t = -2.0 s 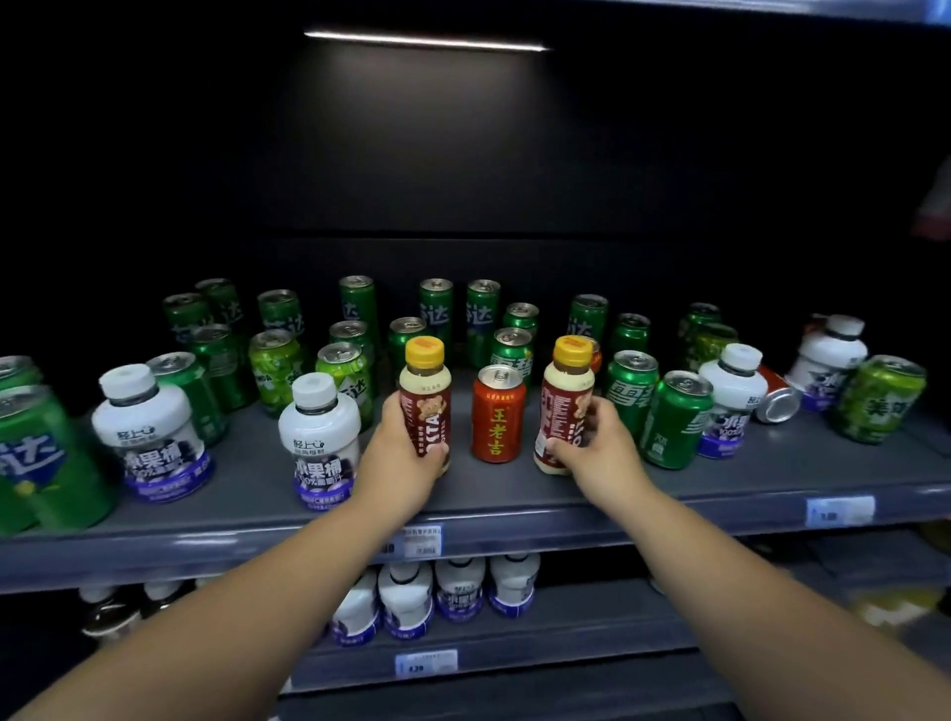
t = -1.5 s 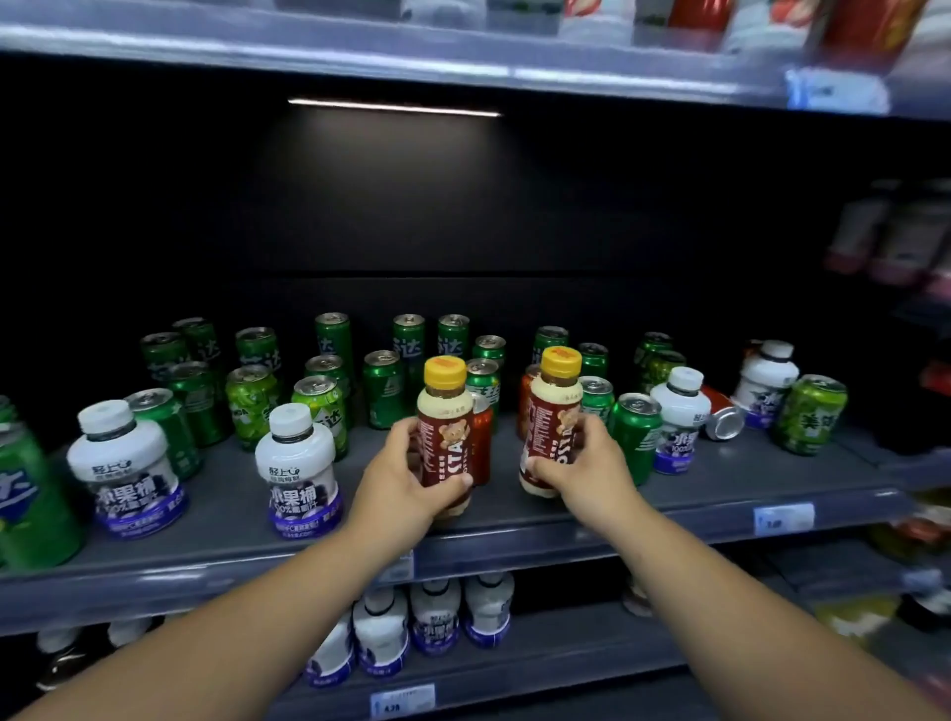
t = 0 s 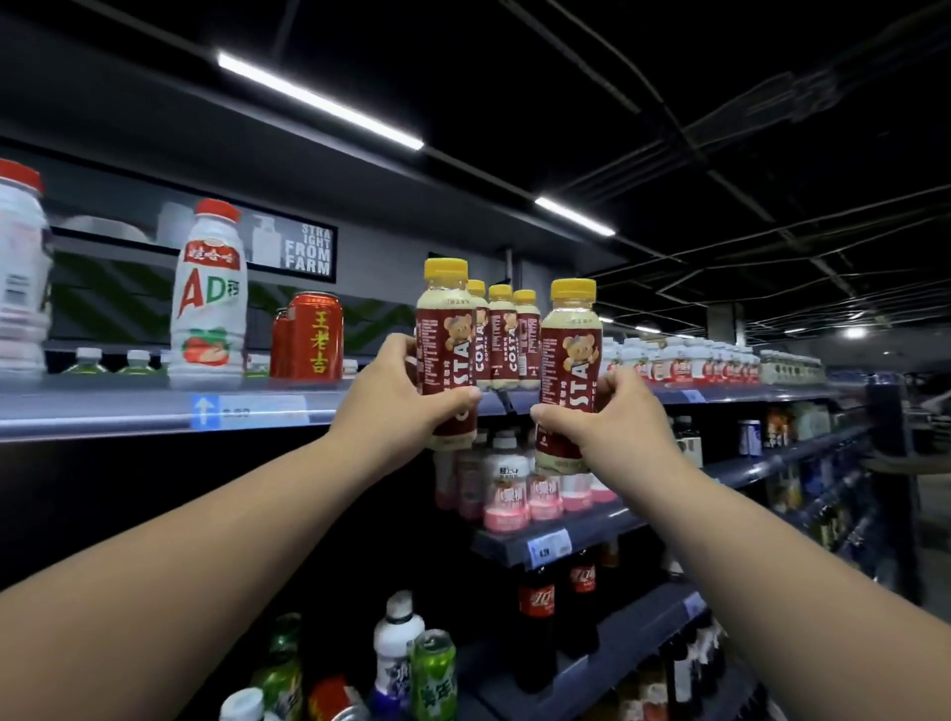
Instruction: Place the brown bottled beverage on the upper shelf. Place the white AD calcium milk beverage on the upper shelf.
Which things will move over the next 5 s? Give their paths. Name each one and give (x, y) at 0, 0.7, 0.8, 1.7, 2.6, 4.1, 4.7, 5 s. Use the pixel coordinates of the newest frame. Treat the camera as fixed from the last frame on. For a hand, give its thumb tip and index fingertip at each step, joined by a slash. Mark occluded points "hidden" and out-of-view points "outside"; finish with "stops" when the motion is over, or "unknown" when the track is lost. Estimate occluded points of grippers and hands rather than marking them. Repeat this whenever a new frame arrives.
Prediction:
brown Costa coffee bottle with yellow cap: (447, 354) (388, 307) (379, 307) (387, 323) (412, 328) stops
brown Costa coffee bottle with yellow cap: (569, 375) (458, 307) (437, 313) (417, 327) (447, 332) stops
white AD calcium milk bottle with red cap: (15, 271) (15, 271) (15, 271) (15, 271) (15, 271) (15, 271) (12, 267) (34, 269)
white AD calcium milk bottle with red cap: (210, 291) (210, 291) (210, 291) (210, 291) (210, 291) (210, 291) (186, 286) (177, 289)
left hand: (481, 390)/(432, 349) (417, 335)/(378, 310) (407, 334)/(368, 312) (410, 355)/(381, 319) (445, 358)/(390, 304) (66, 337)/(1, 251) (62, 331)/outside (97, 325)/(14, 266)
right hand: (531, 411)/(580, 388) (437, 331)/(472, 315) (418, 334)/(453, 320) (434, 346)/(445, 307) (528, 358)/(543, 317) (211, 340)/(237, 278) (145, 341)/(213, 263) (124, 340)/(204, 264)

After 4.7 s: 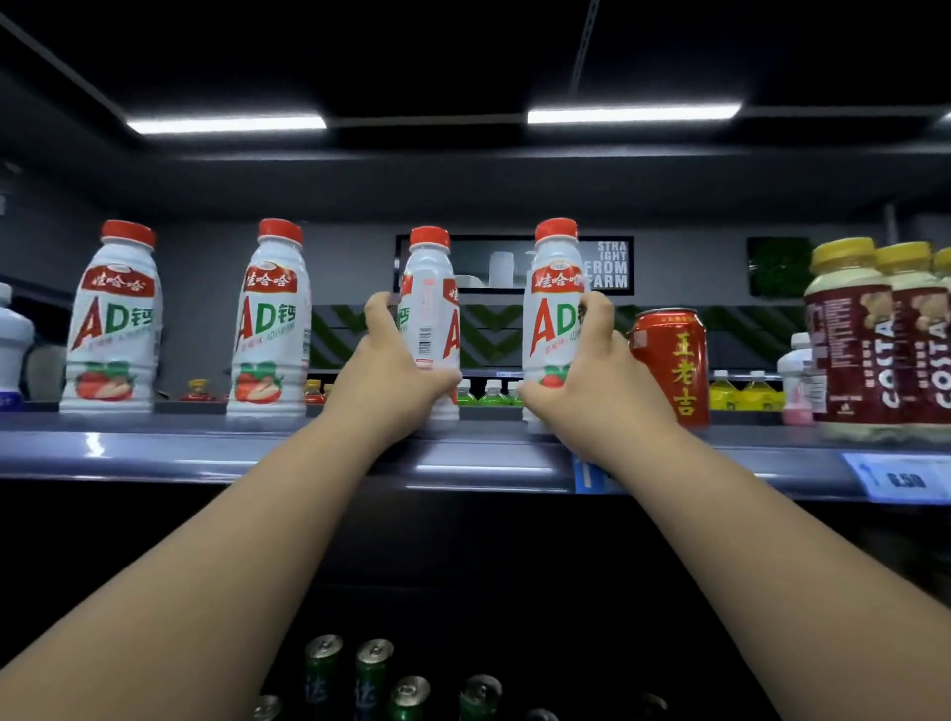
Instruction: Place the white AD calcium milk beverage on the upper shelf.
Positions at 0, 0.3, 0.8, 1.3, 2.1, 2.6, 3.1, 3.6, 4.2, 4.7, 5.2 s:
white AD calcium milk bottle with red cap: (429, 323) (443, 323) (452, 325) (452, 327) (614, 279) outside outside outside outside outside outside
white AD calcium milk bottle with red cap: (556, 321) (549, 326) (552, 323) (551, 326) (736, 290) outside outside outside outside outside outside
left hand: (462, 376)/(399, 291) (490, 371)/(431, 322) (474, 383)/(432, 309) (483, 382)/(429, 354) (678, 363)/(607, 287) outside outside outside outside outside outside
right hand: (525, 384)/(581, 291) (510, 384)/(574, 294) (522, 382)/(578, 300) (513, 376)/(569, 366) (705, 382)/(745, 316) outside outside outside outside outside outside

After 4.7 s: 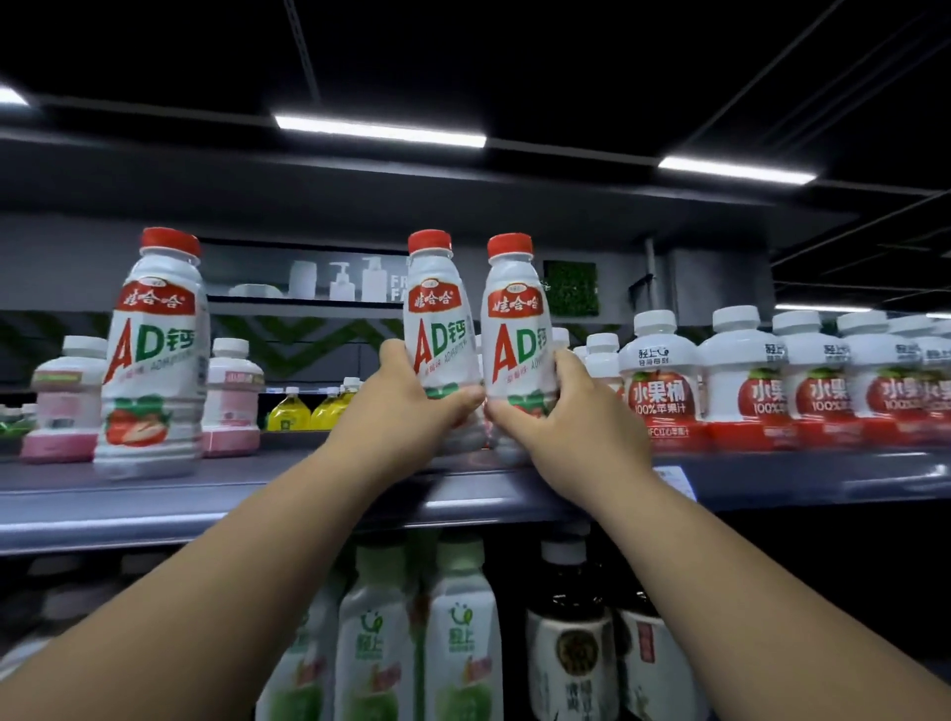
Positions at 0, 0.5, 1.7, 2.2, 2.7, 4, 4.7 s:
white AD calcium milk bottle with red cap: (441, 339) (454, 348) (463, 349) (460, 349) (460, 349) (460, 349) hidden
white AD calcium milk bottle with red cap: (517, 343) (526, 349) (536, 351) (535, 347) (535, 347) (535, 347) hidden
white AD calcium milk bottle with red cap: (156, 351) (156, 351) (156, 351) (148, 344) (265, 347) (382, 352) (197, 335)
left hand: (482, 387)/(428, 361) (498, 400)/(439, 373) (473, 421)/(415, 351) (205, 440)/(149, 363) (304, 414)/(248, 324) (415, 434)/(363, 348) unknown
right hand: (486, 399)/(539, 382) (496, 394)/(555, 386) (509, 392)/(566, 336) (471, 429)/(485, 367) (439, 454)/(453, 366) (506, 434)/(554, 354) outside

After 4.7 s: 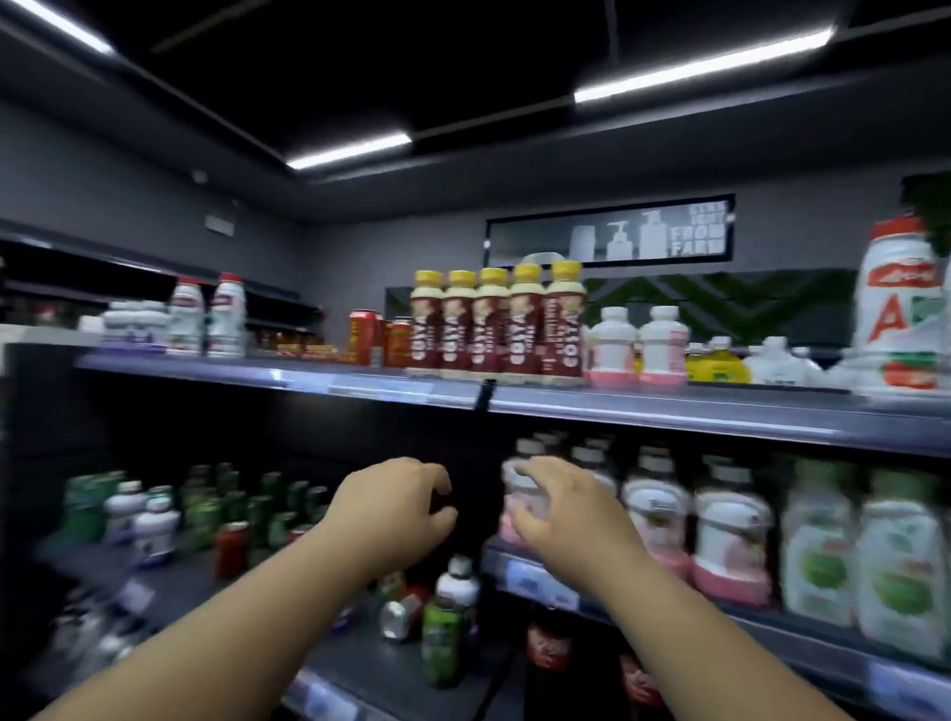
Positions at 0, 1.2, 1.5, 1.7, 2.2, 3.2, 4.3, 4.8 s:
white AD calcium milk bottle with red cap: (186, 317) (186, 317) (186, 317) (186, 317) (196, 318) (170, 301) (582, 287) (722, 298)
white AD calcium milk bottle with red cap: (227, 315) (227, 315) (227, 315) (227, 315) (227, 318) (205, 297) (732, 290) (876, 307)
left hand: (448, 508)/(441, 487) (121, 421)/(122, 408) (145, 387)/(147, 376) (170, 363)/(172, 348) (210, 340)/(197, 325) (184, 338)/(181, 303) (600, 376)/(569, 294) (742, 384)/(703, 309)
right hand: (502, 503)/(504, 465) (186, 385)/(198, 365) (193, 360)/(207, 348) (213, 347)/(236, 335) (216, 343)/(244, 328) (191, 333)/(223, 305) (650, 406)/(738, 330) (805, 382)/(893, 332)

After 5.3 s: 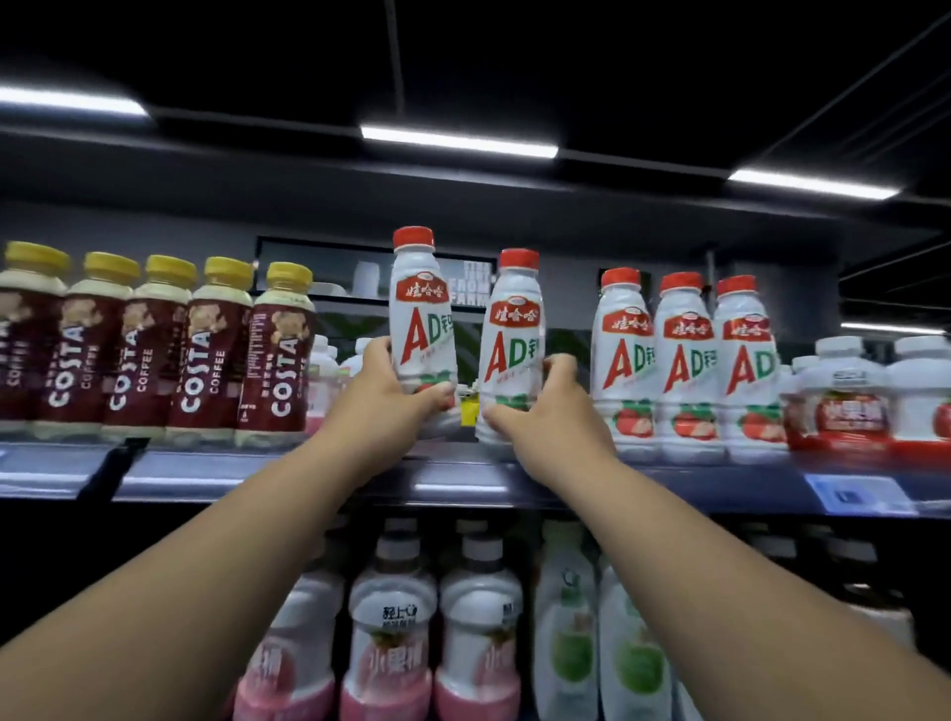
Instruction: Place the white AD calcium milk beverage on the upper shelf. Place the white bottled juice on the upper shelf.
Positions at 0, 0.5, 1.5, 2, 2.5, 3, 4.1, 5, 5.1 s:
white AD calcium milk bottle with red cap: (422, 330) (453, 350) (495, 355) (500, 354) (503, 354) (503, 354) hidden hidden hidden
white AD calcium milk bottle with red cap: (513, 348) (515, 351) (559, 358) (559, 358) (559, 358) (559, 358) hidden hidden hidden
left hand: (460, 392)/(417, 351) (471, 409)/(440, 376) (516, 412)/(476, 386) (529, 410)/(465, 341) (553, 442)/(534, 382) (553, 465)/(535, 406) unknown
right hand: (480, 398)/(535, 369) (496, 400)/(549, 385) (601, 436)/(615, 387) (597, 435)/(611, 388) (597, 428)/(601, 367) (603, 447)/(607, 386) unknown

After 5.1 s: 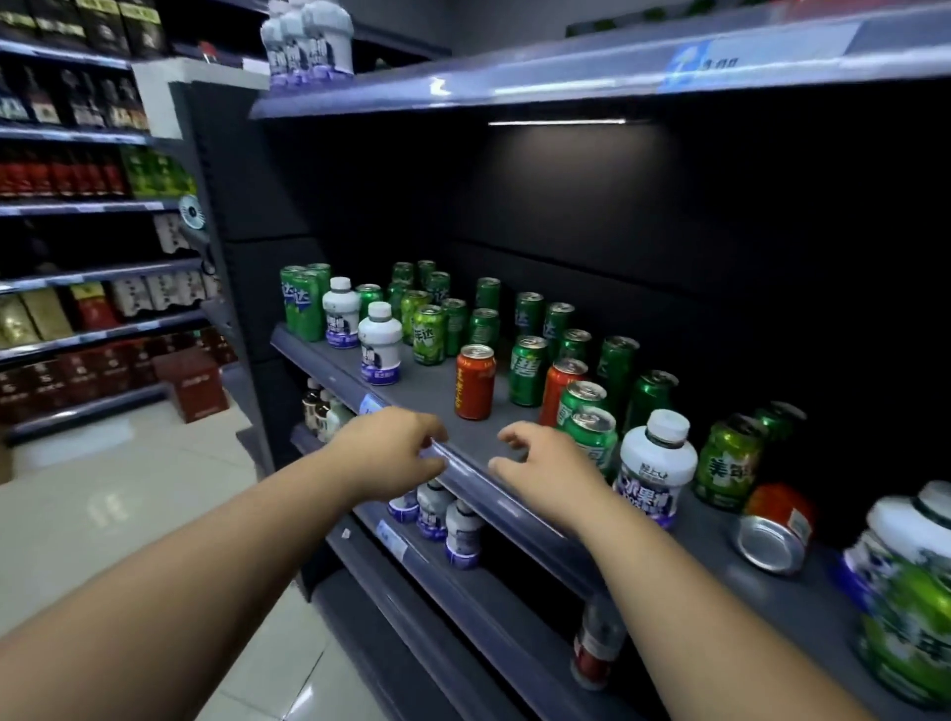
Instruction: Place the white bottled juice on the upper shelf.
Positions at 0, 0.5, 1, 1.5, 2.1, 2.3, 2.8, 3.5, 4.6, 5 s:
white juice bottle with purple label: (342, 312) (342, 312) (342, 312) (342, 312) (342, 312) (343, 312) (378, 328) (390, 346) (392, 343) (379, 319)
white juice bottle with purple label: (380, 343) (380, 343) (380, 343) (380, 343) (380, 343) (376, 341) (397, 349) (418, 357) (402, 348) (386, 320)
left hand: (447, 456)/(445, 436) (477, 389)/(484, 380) (460, 408)/(469, 402) (380, 399)/(384, 394) (343, 336)/(343, 325) (331, 329)/(324, 306) (357, 329)/(358, 318) (363, 358)/(384, 332) (358, 365)/(377, 329) (343, 346)/(357, 305)
right hand: (488, 459)/(496, 432) (469, 399)/(476, 381) (470, 411)/(493, 397) (429, 413)/(448, 397) (366, 367)/(397, 341) (351, 353)/(392, 316) (369, 350)/(409, 326) (383, 364)/(432, 337) (363, 366)/(416, 327) (347, 343)/(393, 300)

